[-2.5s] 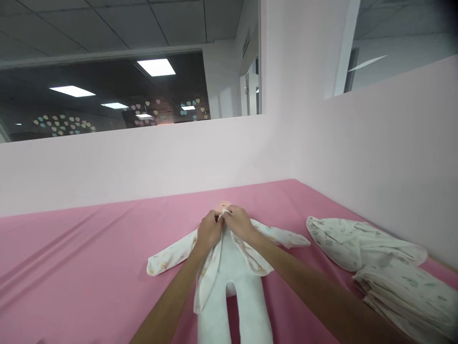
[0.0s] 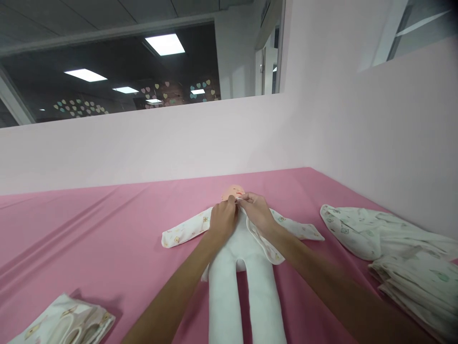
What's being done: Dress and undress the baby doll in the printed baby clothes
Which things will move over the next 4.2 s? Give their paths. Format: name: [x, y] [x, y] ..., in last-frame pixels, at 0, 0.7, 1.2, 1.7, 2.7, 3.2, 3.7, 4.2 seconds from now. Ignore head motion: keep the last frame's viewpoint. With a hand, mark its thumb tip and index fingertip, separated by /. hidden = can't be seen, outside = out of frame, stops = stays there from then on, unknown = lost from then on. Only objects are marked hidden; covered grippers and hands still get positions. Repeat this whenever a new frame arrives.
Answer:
left hand: [234, 208]/[234, 206] [232, 204]/[231, 211] [234, 204]/[233, 205] [223, 217]/[223, 221] [232, 215]/[231, 226] [230, 223]/[234, 226] [231, 222]/[233, 229] [234, 221]/[235, 230]
right hand: [239, 200]/[236, 202] [241, 209]/[231, 215] [236, 204]/[233, 202] [249, 212]/[249, 215] [244, 211]/[240, 217] [243, 216]/[240, 223] [243, 215]/[236, 217] [239, 218]/[235, 219]

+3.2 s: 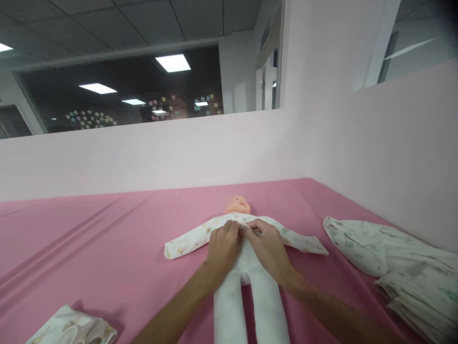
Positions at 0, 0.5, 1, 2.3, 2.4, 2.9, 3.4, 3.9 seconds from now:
right hand: [247, 227]/[244, 234] [248, 226]/[240, 227] [243, 229]/[240, 230] [248, 233]/[245, 239] [247, 233]/[245, 239] stops

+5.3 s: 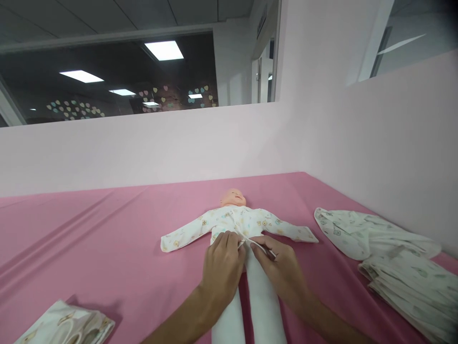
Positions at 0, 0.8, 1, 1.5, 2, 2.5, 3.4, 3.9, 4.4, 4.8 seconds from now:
white printed baby shirt: [238, 224] [237, 224] [238, 224] [237, 224] [237, 225] [237, 227] [237, 227] [235, 210] stops
left hand: [233, 246]/[240, 252] [239, 244]/[241, 252] [240, 248]/[241, 251] [239, 241]/[235, 253] [240, 241]/[236, 250] [236, 263]/[239, 258] [204, 245]/[207, 256] [210, 209]/[211, 211] [209, 224]/[210, 225] [207, 250]/[210, 247]
right hand: [253, 245]/[246, 244] [250, 256]/[237, 251] [252, 256]/[238, 249] [247, 264]/[239, 245] [247, 265]/[238, 246] [268, 269]/[252, 251] [264, 229]/[277, 240] [255, 203]/[253, 206] [252, 217]/[253, 209] [263, 238]/[266, 241]

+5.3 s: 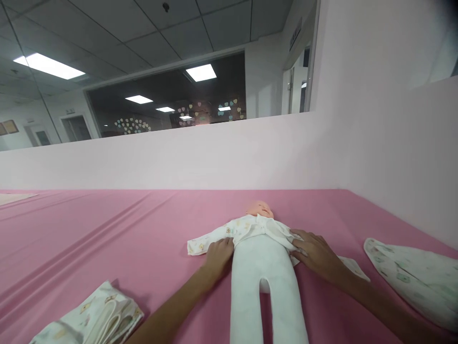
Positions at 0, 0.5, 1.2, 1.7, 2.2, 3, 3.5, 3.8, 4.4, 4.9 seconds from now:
baby doll: [263, 267] [255, 258] stops
left hand: [226, 256]/[232, 255] [223, 241]/[223, 243] [231, 247]/[235, 256] unknown
right hand: [293, 250]/[290, 249] [295, 250]/[291, 246] [297, 260]/[292, 254] [304, 270]/[292, 252] [303, 268]/[292, 253] unknown

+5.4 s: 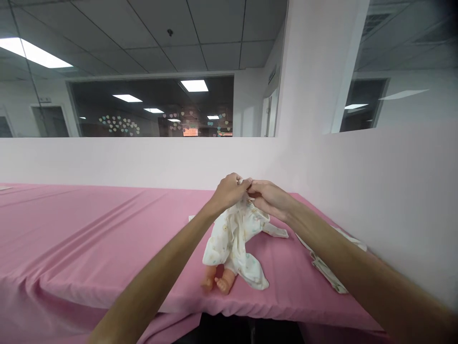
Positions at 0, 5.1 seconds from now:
white printed baby pants: [237, 237] [278, 242]
left hand: [251, 180]/[244, 187] [268, 209]/[274, 221]

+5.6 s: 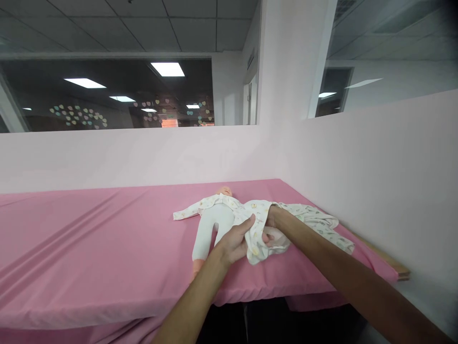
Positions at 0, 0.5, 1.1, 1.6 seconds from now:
white printed baby pants: [260, 231] [246, 243] [260, 281] [254, 290]
left hand: [255, 217]/[266, 233] [212, 219]/[211, 228] [246, 261]/[251, 263] [234, 268]/[233, 262]

